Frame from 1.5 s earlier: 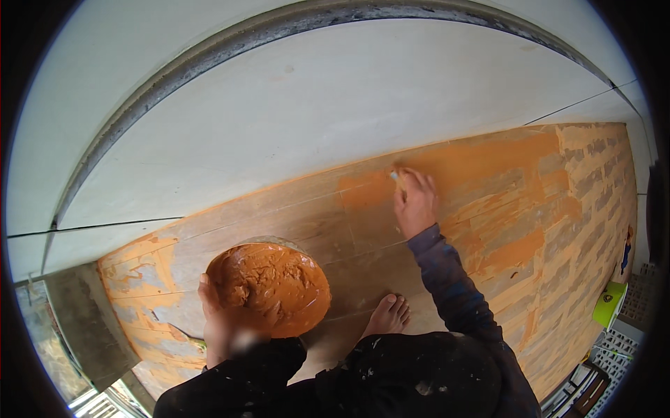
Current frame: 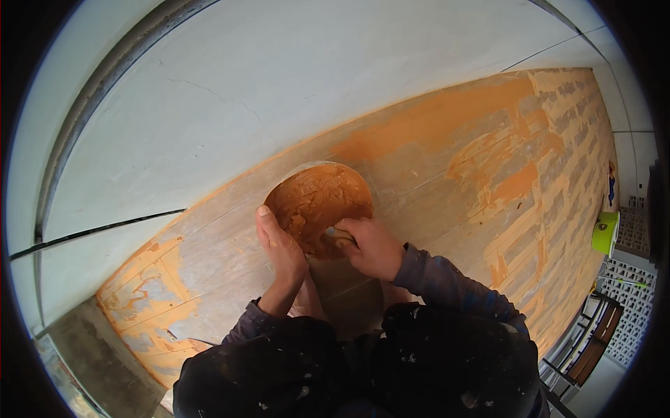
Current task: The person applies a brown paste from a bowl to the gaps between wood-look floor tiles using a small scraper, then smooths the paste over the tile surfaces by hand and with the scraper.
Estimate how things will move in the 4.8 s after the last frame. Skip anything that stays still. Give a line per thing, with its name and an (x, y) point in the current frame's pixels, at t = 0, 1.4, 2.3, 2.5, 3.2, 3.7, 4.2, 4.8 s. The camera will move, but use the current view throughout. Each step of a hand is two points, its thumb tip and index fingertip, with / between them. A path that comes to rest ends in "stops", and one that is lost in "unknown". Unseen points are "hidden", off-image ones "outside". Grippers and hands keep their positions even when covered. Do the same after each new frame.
round bowl of brown paste: (318, 209) hidden (283, 224) (281, 223) (281, 223) (274, 224) (269, 229) (270, 232)
small paste-covered scraper: (337, 235) (371, 207) (416, 181) (341, 222) (407, 185) (407, 178) (369, 190) (371, 206)
right hand: (346, 243)/(337, 230) (384, 226)/(378, 207) (419, 201)/(416, 182) (370, 228)/(364, 211) (404, 205)/(401, 194) (408, 197)/(406, 179) (382, 207)/(372, 195) (385, 219)/(372, 206)

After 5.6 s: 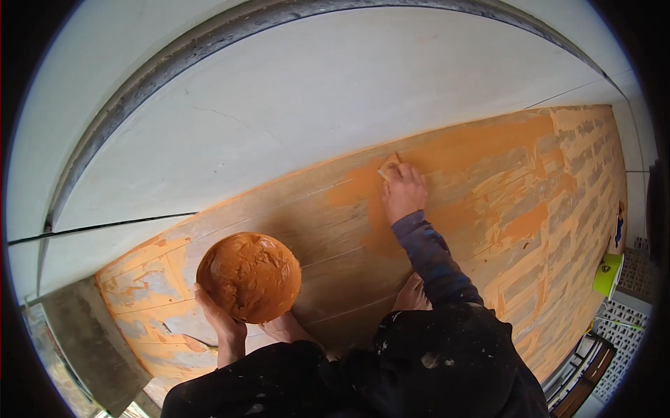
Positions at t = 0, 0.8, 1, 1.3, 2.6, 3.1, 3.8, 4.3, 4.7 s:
round bowl of brown paste: (249, 277) (248, 280) (256, 282) (261, 260) (271, 265) (287, 283) (294, 271) (306, 267) (284, 272)
small paste-covered scraper: (389, 167) (384, 177) (414, 168) (382, 222) hidden hidden hidden (333, 283) (308, 279)
left hand: (193, 286)/(210, 262) (183, 273)/(209, 253) (194, 267)/(222, 248) (198, 239)/(226, 222) (253, 275)/(242, 234) (276, 290)/(264, 246) (249, 258)/(269, 241) (254, 250)/(276, 237) (236, 257)/(263, 247)
right hand: (387, 181)/(385, 165) (384, 186)/(384, 177) (409, 180)/(410, 170) (376, 231)/(375, 224) (500, 277)/(515, 269) (512, 275)/(526, 267) (424, 301)/(422, 293) (341, 305)/(342, 293) (303, 309)/(304, 295)

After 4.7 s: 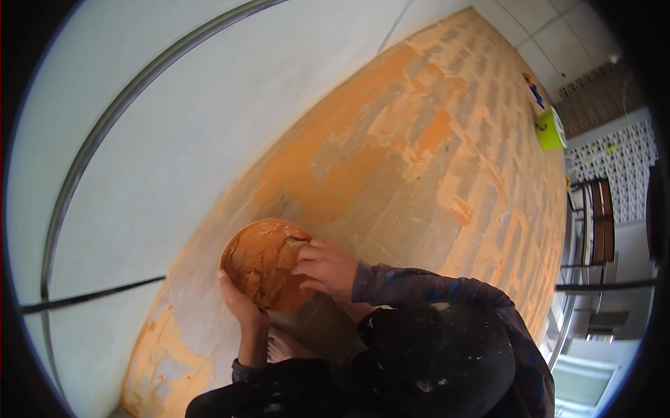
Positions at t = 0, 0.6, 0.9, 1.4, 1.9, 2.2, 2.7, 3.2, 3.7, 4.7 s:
round bowl of brown paste: (268, 264) (268, 273) (266, 272) (265, 268) (264, 281) (254, 304) (234, 335) (237, 334) (236, 326) (236, 328)
small paste-covered scraper: (292, 254) (287, 257) (284, 275) (281, 294) (311, 226) (307, 185) (232, 239) (263, 210) (287, 216) (273, 228)
left hand: (217, 271)/(237, 255) (219, 284)/(230, 268) (218, 283)/(226, 270) (216, 279)/(221, 267) (215, 298)/(226, 285) (210, 326)/(220, 308) (200, 367)/(203, 347) (203, 363)/(206, 342) (202, 355)/(205, 335) (200, 355)/(203, 335)
right hand: (305, 285)/(297, 272) (292, 253)/(285, 244) (294, 277)/(285, 265) (292, 297)/(286, 293) (319, 225)/(312, 219) (308, 194)/(303, 181) (242, 248)/(239, 244) (271, 220)/(264, 215) (290, 214)/(289, 205) (285, 231)/(277, 230)

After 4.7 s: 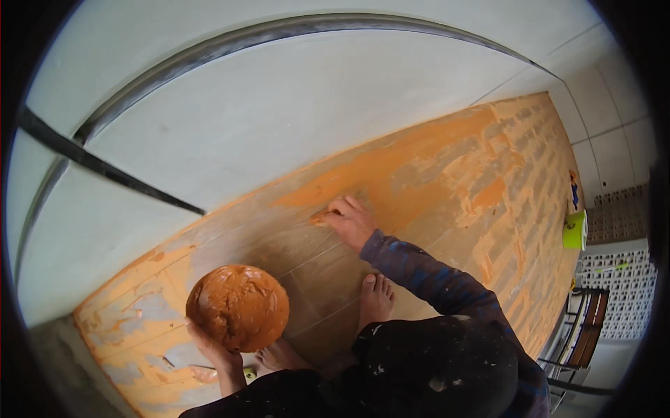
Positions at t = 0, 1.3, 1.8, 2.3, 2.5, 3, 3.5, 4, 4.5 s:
round bowl of brown paste: (238, 307) (239, 313) (236, 314) (236, 313) (236, 313) (235, 312) (234, 317) (227, 319) (233, 317)
small paste-covered scraper: (321, 216) (341, 176) (356, 176) (348, 175) (292, 196) (325, 189) (299, 197) (317, 194) (275, 203)
left hand: (184, 322)/(195, 302) (188, 330)/(201, 309) (185, 335)/(196, 312) (185, 331)/(196, 307) (186, 332)/(197, 308) (185, 332)/(195, 310) (187, 338)/(197, 315) (183, 346)/(190, 322) (189, 343)/(198, 324)
right hand: (334, 224)/(325, 220) (343, 193)/(342, 186) (355, 185)/(355, 175) (346, 183)/(346, 172) (290, 213)/(290, 205) (327, 200)/(326, 189) (302, 207)/(302, 199) (317, 202)/(315, 190) (290, 211)/(282, 211)

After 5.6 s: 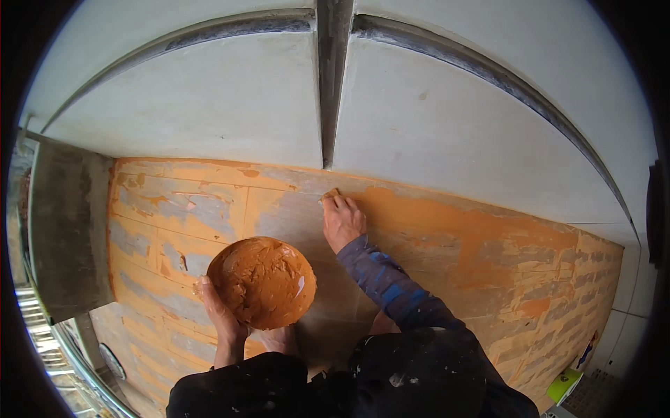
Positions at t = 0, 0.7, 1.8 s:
round bowl of brown paste: (261, 282) (265, 282) (272, 274)
small paste-covered scraper: (331, 196) (341, 224) (284, 303)
left hand: (201, 279)/(220, 264) (207, 274)/(228, 260) (220, 269)/(241, 255)
right hand: (335, 209)/(333, 199) (345, 234)/(345, 222) (290, 313)/(281, 300)

